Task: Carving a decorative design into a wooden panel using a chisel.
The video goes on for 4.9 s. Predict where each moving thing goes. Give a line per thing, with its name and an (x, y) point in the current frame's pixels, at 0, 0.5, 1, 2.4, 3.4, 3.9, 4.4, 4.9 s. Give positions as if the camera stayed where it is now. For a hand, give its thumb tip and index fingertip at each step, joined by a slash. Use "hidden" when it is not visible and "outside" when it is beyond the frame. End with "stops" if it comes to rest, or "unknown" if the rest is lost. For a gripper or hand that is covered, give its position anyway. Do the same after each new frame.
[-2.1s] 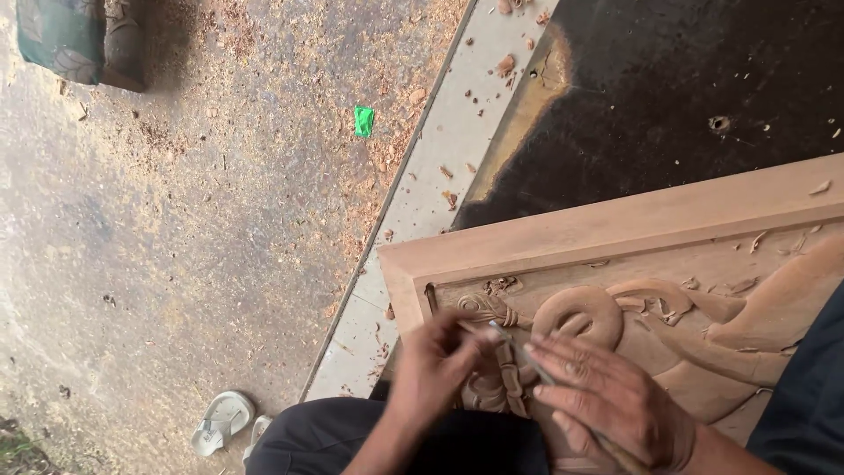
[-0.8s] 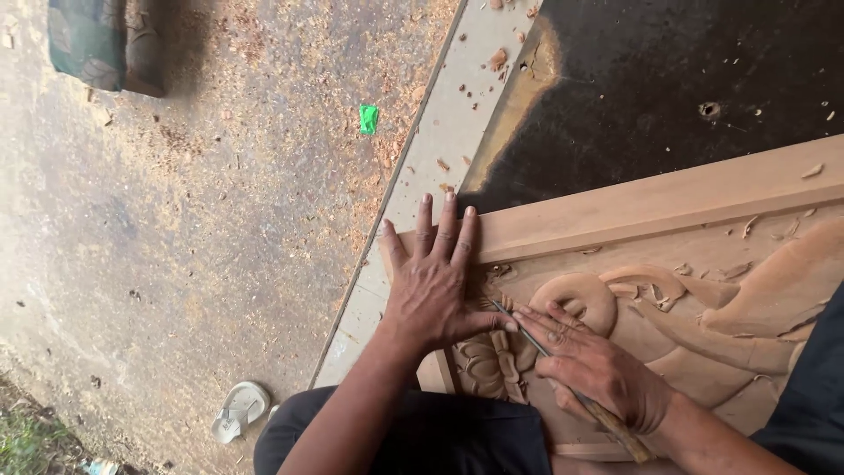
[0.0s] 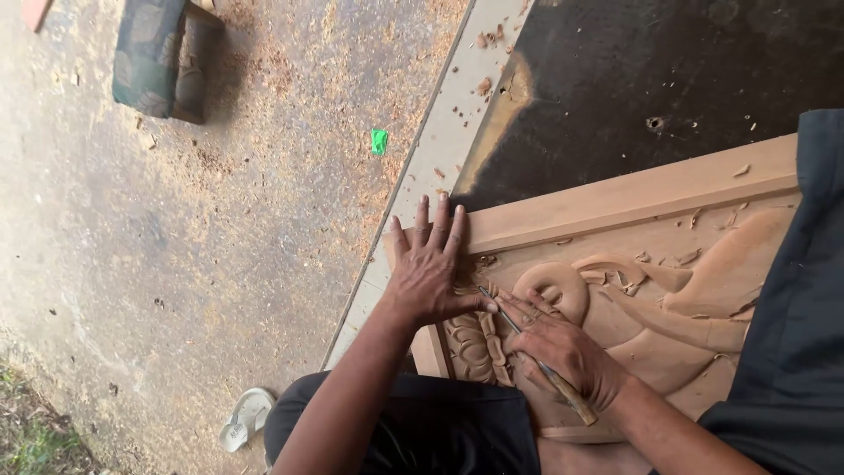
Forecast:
long chisel with worn brown handle: (535, 356) (528, 353) (520, 348) (516, 344) (515, 345) (541, 335) (520, 339) (516, 336)
left hand: (496, 319)/(455, 206) (491, 319)/(454, 205) (482, 316)/(458, 204) (480, 313)/(468, 203) (477, 308)/(465, 205) (473, 319)/(465, 202) (481, 309)/(465, 201) (479, 306)/(468, 202)
right hand: (522, 362)/(511, 346) (517, 354)/(513, 346) (508, 348)/(505, 343) (504, 342)/(502, 339) (499, 345)/(497, 339) (521, 333)/(517, 334) (502, 330)/(501, 334) (498, 331)/(495, 336)

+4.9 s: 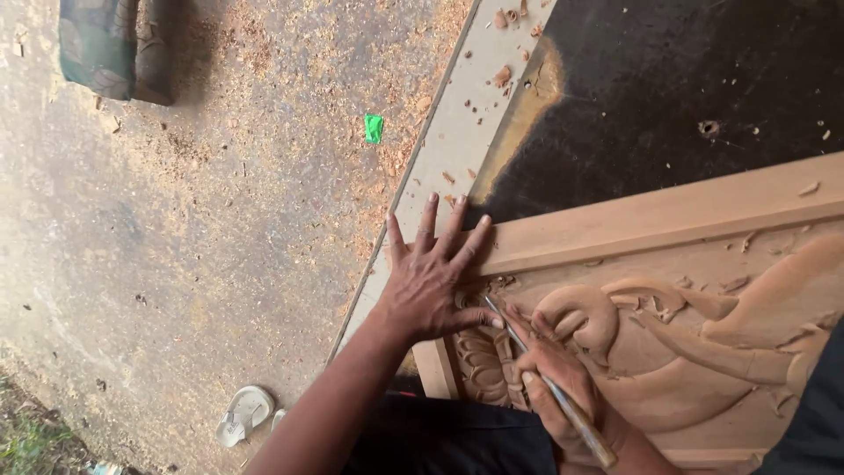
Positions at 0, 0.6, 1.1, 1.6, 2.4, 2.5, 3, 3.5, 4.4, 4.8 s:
long chisel with worn brown handle: (547, 379) (557, 371) (556, 362) (571, 341) (676, 384) (632, 386) (608, 384) (648, 371) hidden hidden
left hand: (502, 337)/(486, 219) (505, 336)/(486, 220) (503, 330)/(486, 219) (511, 318)/(488, 217) (452, 331)/(449, 303) (483, 360)/(482, 335) (487, 353)/(484, 306) (525, 392)/(515, 344) (497, 379)/(477, 333) (600, 256)/(633, 231)
right hand: (527, 373)/(523, 376) (530, 368)/(530, 376) (536, 363)/(537, 370) (547, 347)/(544, 354) (647, 381)/(631, 378) (604, 386)/(592, 383) (585, 379)/(567, 370) (615, 359)/(593, 352) outside outside

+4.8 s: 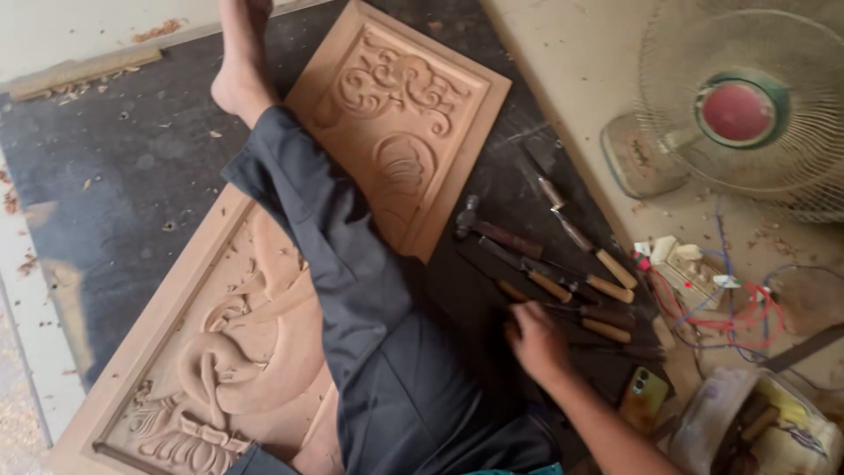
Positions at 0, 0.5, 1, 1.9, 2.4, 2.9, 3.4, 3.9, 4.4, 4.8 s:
flat chisel with yellow wooden handle: (501, 284) hidden hidden (270, 423) (270, 422) (266, 429) (260, 434) (259, 438) (255, 441) (249, 441)
left hand: (308, 334)/(308, 307) outside outside (225, 428)/(131, 422) (224, 427)/(136, 420) (222, 428)/(132, 422) stops
right hand: (514, 323)/(513, 304) (512, 287)/(512, 285) (377, 305)/(365, 290) (288, 429)/(278, 416) (286, 428)/(276, 416) (284, 435)/(274, 423) (276, 441)/(268, 428) (273, 445)/(266, 431) (266, 452)/(262, 437) (261, 454)/(257, 438)

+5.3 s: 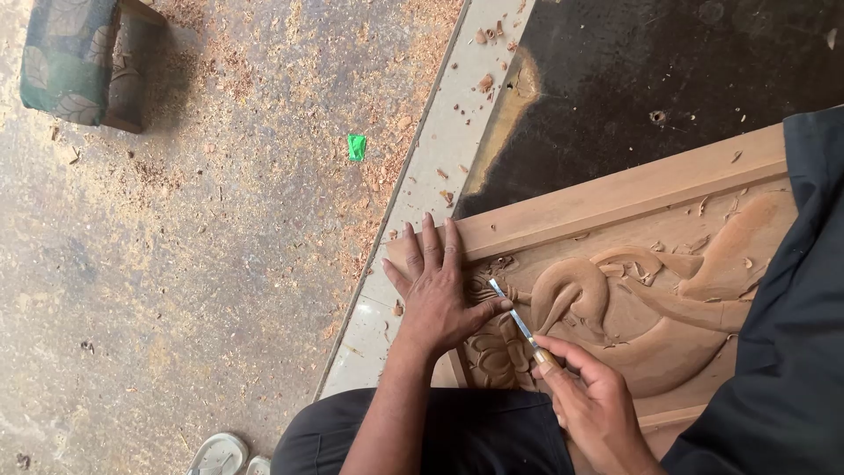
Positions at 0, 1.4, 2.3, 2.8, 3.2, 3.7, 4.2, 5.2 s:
flat chisel with yellow wooden handle: (537, 348) (546, 322) (553, 314) (671, 343) (576, 325) (524, 295) hidden hidden
left hand: (517, 311)/(449, 219) (513, 296)/(450, 218) (515, 303)/(444, 219) (478, 242)/(446, 193) (492, 280)/(448, 202) (493, 304)/(488, 283) (479, 301)/(477, 295) (473, 300)/(473, 298)
right hand: (542, 368)/(533, 340) (558, 328)/(542, 312) (575, 323)/(560, 309) (687, 366)/(669, 329) (601, 347)/(586, 318) (531, 306)/(527, 274) (385, 285)/(373, 255) (313, 309)/(356, 307)

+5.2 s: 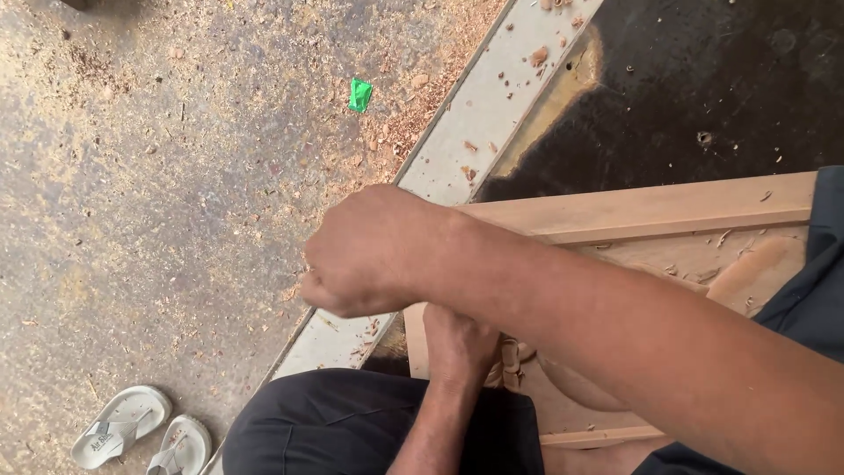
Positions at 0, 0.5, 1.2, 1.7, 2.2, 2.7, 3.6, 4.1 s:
flat chisel with yellow wooden handle: hidden hidden hidden hidden hidden (615, 319) (597, 346) (588, 339)
left hand: (497, 291)/(493, 288) (500, 300)/(487, 275) (505, 301)/(491, 276) (521, 364)/(517, 341) (545, 341)/(546, 318) (528, 339)/(514, 280) (535, 306)/(546, 302) (537, 303)/(548, 298)
right hand: (331, 282)/(376, 284) (349, 309)/(388, 305) (359, 316)/(402, 315) (369, 325)/(402, 316) (621, 339)/(596, 310) (641, 345)/(629, 314) (615, 382)/(604, 340) (608, 381)/(601, 342)

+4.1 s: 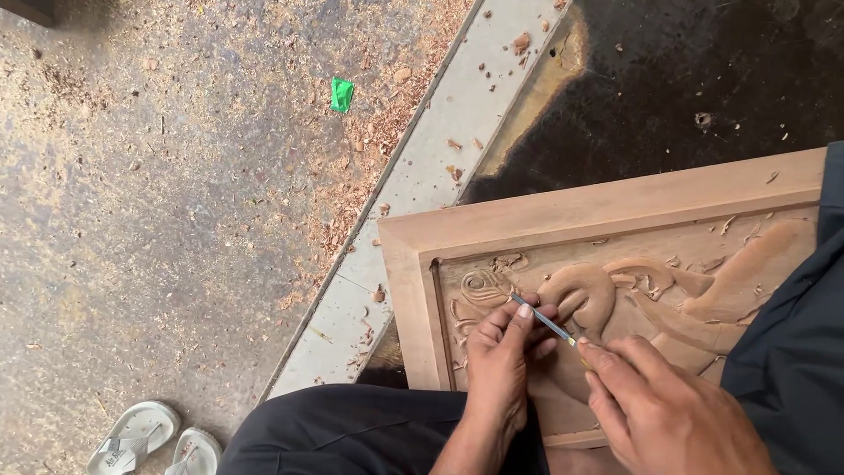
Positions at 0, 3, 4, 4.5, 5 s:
long chisel with worn brown handle: hidden hidden (611, 436) (601, 436) (594, 428)
left hand: (523, 307)/(536, 300) (553, 373)/(550, 312) (571, 377)/(485, 264) (560, 372)/(480, 264) (552, 363)/(479, 268)

